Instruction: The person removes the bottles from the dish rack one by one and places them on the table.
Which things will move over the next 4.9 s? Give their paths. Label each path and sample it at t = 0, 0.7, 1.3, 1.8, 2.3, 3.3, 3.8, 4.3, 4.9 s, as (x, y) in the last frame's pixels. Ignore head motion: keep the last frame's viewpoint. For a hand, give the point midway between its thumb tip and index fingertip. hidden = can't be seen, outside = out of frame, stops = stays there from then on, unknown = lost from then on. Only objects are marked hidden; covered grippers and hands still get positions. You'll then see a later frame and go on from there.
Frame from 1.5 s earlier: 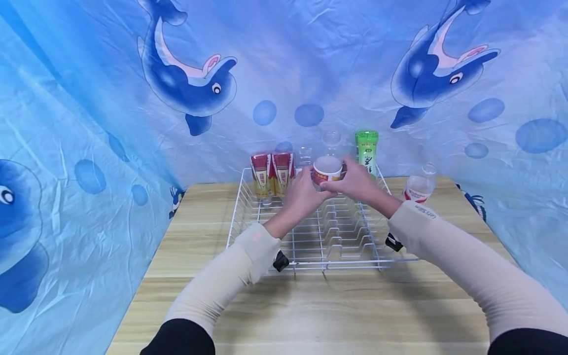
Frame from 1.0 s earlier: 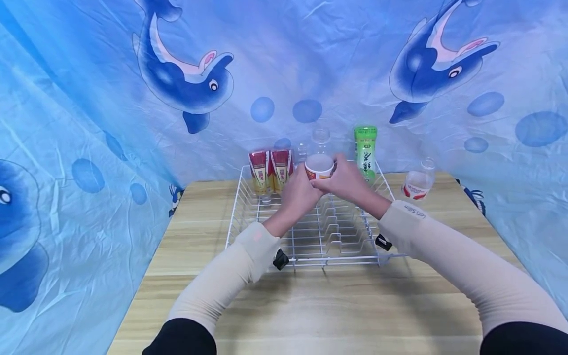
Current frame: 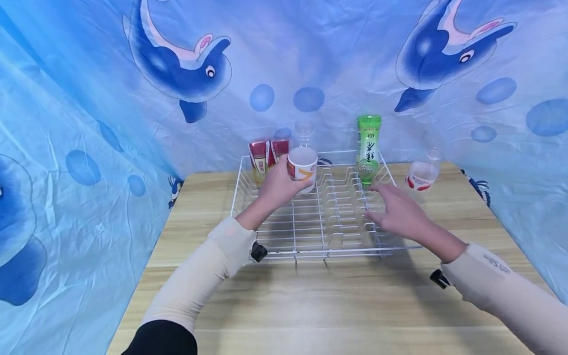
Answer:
clear bottle with white and orange label: (303, 161) (266, 156) (232, 155) (217, 164) (219, 179) (221, 188) (223, 190) stops
left hand: (298, 168) (262, 160) (229, 162) (214, 171) (217, 187) (219, 197) (214, 204) (202, 208) (233, 207)
right hand: (363, 201) (390, 216) (397, 215) (398, 217) unknown

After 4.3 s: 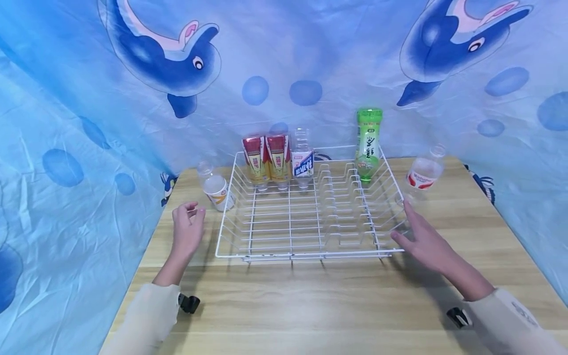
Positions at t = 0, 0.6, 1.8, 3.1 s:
left hand: (192, 206) (223, 206) (286, 194) (354, 135)

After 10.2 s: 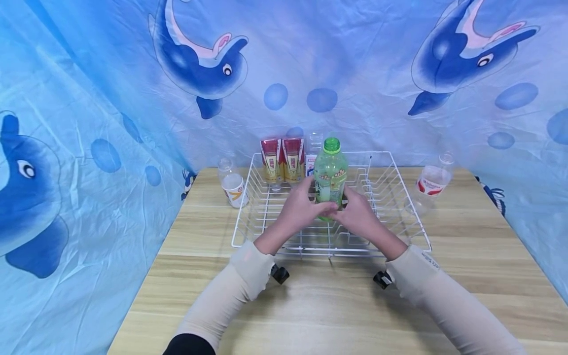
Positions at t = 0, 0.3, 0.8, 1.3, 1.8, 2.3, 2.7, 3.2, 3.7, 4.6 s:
green tea bottle: (330, 178) (336, 178) (346, 177) (351, 176) (364, 175) (377, 174) (388, 172) (407, 172) (426, 171) (450, 175)
left hand: (325, 190) (314, 195) (283, 213) (263, 225) stops
right hand: (321, 201) (327, 200) (335, 199) (339, 198) (351, 196) (362, 195) (376, 193) (393, 192) (410, 191) (433, 193)

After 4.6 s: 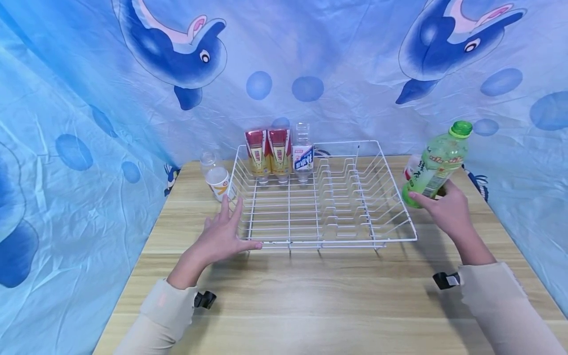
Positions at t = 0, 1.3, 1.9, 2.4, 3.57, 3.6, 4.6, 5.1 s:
green tea bottle: (437, 166) (446, 175) (443, 186) (441, 187) (436, 189) stops
right hand: (419, 184) (430, 192) (427, 199) (427, 200) stops

